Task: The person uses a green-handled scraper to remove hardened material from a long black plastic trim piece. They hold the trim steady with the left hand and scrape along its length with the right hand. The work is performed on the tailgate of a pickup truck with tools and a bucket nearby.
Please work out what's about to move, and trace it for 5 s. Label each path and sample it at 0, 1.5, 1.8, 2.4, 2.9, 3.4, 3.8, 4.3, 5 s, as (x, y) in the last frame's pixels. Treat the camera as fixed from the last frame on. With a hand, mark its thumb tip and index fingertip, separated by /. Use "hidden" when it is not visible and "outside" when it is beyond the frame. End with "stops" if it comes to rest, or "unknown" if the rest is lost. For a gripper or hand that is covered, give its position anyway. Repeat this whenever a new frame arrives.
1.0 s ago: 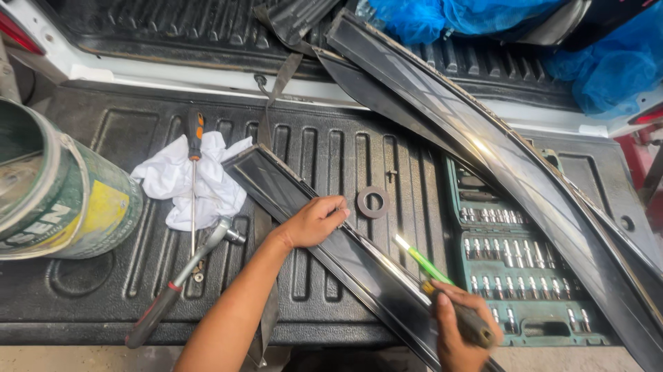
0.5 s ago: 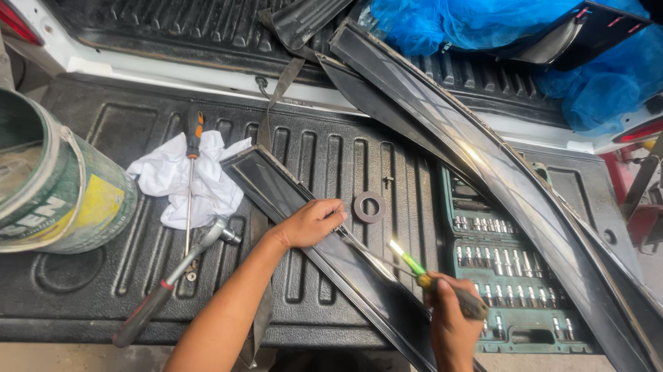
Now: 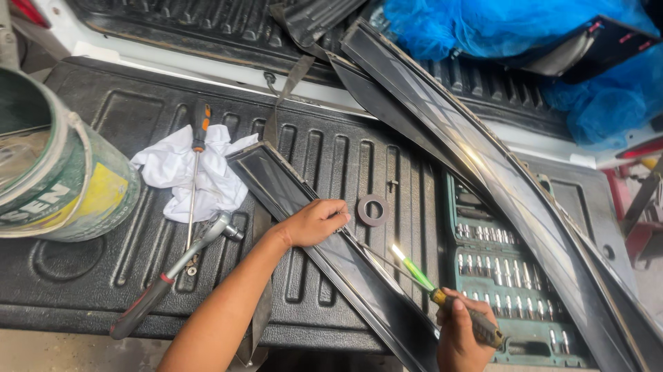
right hand: (459, 301)/(459, 302) (454, 298)/(454, 300) (451, 299)/(453, 299) (452, 301)/(454, 303) (454, 300)/(455, 302) (451, 302)/(451, 304) (448, 302)/(449, 302) (440, 299)/(444, 296) (452, 298)/(454, 300)

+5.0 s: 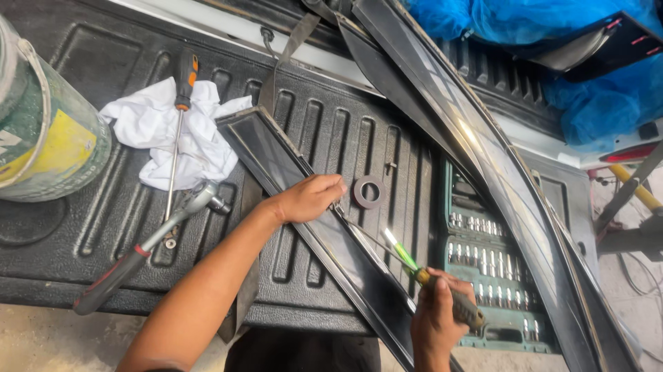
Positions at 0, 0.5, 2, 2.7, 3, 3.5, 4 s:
screwdriver with dark green and yellow handle: (437, 287) (434, 292) (429, 294) (429, 293) (432, 297) (432, 295) (477, 343)
left hand: (345, 189)/(339, 199) (345, 185)/(342, 201) (344, 191)/(335, 201) (344, 190)/(336, 200) (344, 188)/(335, 199) (343, 187)/(333, 200) (347, 224)/(330, 217)
right hand: (443, 287)/(444, 288) (444, 293)/(448, 294) (433, 290)/(433, 292) (437, 290)/(436, 290) (436, 289)/(436, 288) (436, 289)/(435, 291) (495, 330)/(485, 338)

